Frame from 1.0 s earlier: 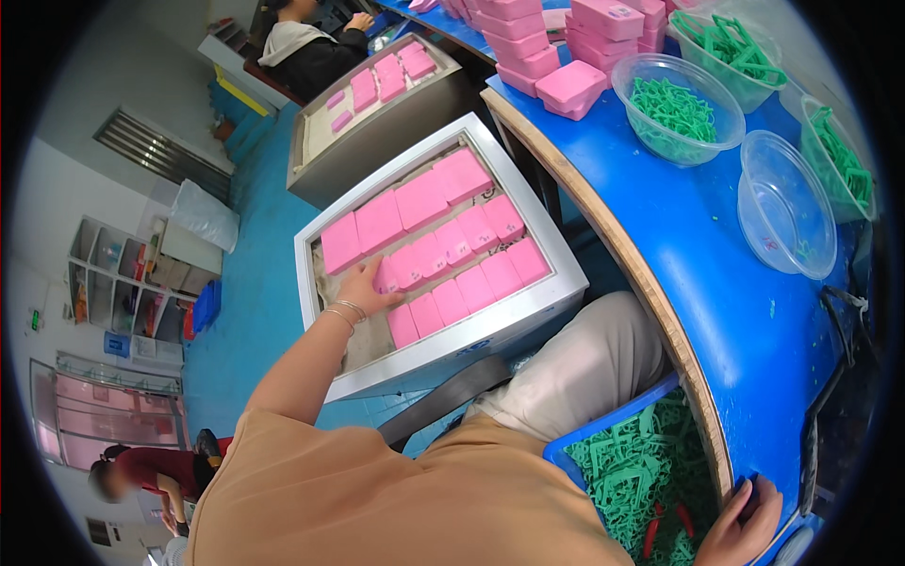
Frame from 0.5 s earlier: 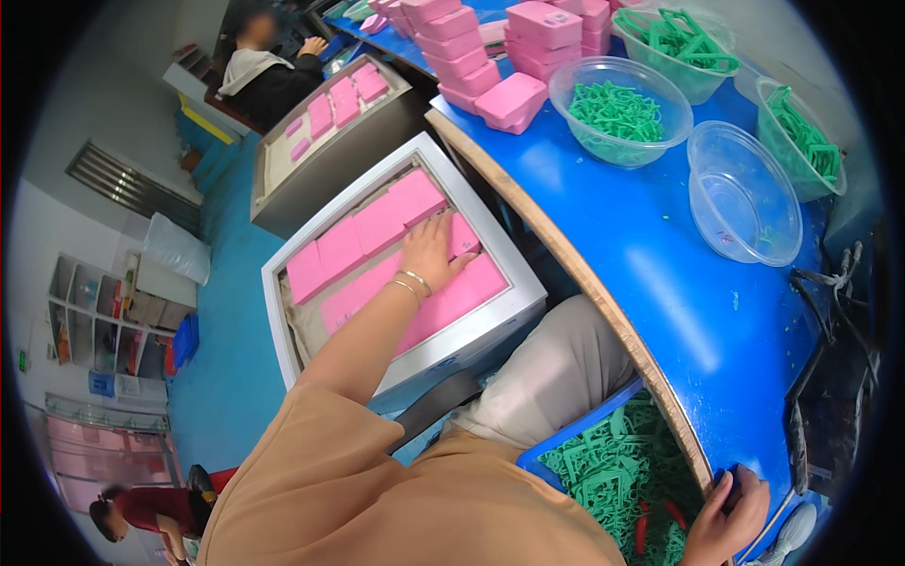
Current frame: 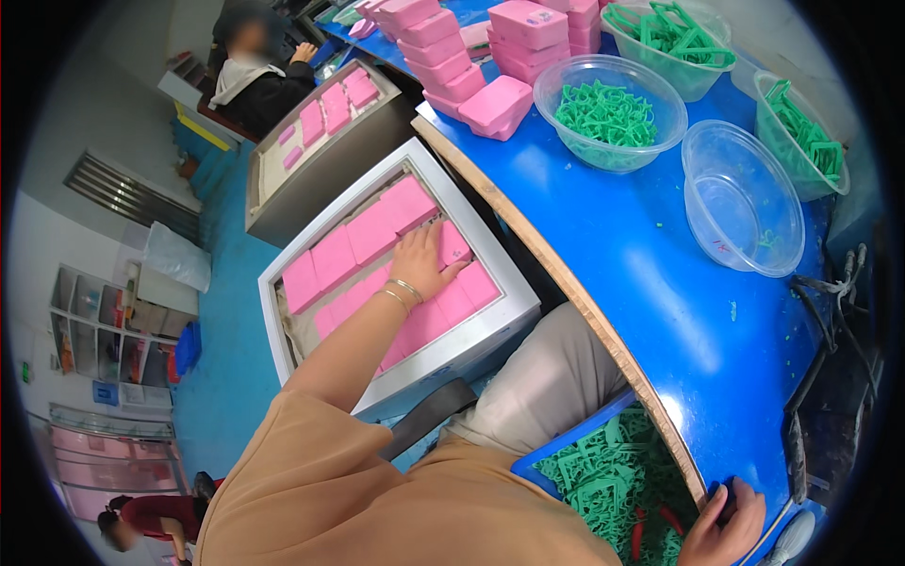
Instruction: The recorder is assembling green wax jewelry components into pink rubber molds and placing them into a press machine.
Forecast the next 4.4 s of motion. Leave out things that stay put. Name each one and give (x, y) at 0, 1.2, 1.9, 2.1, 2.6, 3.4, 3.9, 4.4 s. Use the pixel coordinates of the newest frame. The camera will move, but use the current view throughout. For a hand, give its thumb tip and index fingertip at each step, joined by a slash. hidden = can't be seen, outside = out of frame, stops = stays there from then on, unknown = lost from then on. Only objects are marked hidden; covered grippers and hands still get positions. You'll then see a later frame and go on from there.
pink rubber mold: (407, 202) (399, 206) (740, 549) (737, 543) (754, 508) (752, 496) (741, 501) (745, 507)
green wax frame piece: hidden hidden hidden hidden (751, 534) (844, 376) (801, 94) hidden
left hand: (458, 263)/(436, 222) (415, 235)/(373, 167) outside/(760, 492) outside/(749, 497) (712, 491)/(750, 484) (827, 389)/(817, 378) (796, 86)/(782, 88) (845, 375)/(873, 280)

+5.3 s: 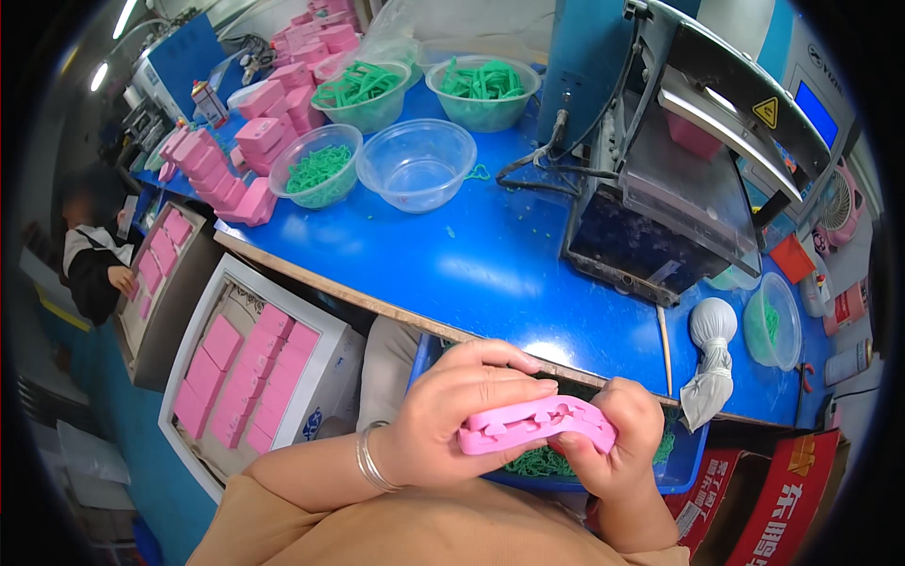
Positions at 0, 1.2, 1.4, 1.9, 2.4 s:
pink rubber mold: (539, 423) (554, 416) (564, 420) (563, 417) (558, 403)
left hand: (528, 448)/(543, 385) (526, 435)/(549, 393) (527, 434)/(549, 400) (531, 442)/(539, 417) (534, 413)/(556, 353)
right hand: (535, 441)/(584, 426) (577, 455)/(589, 391) (575, 450)/(586, 391) (590, 443)/(584, 391) (557, 438)/(571, 383)

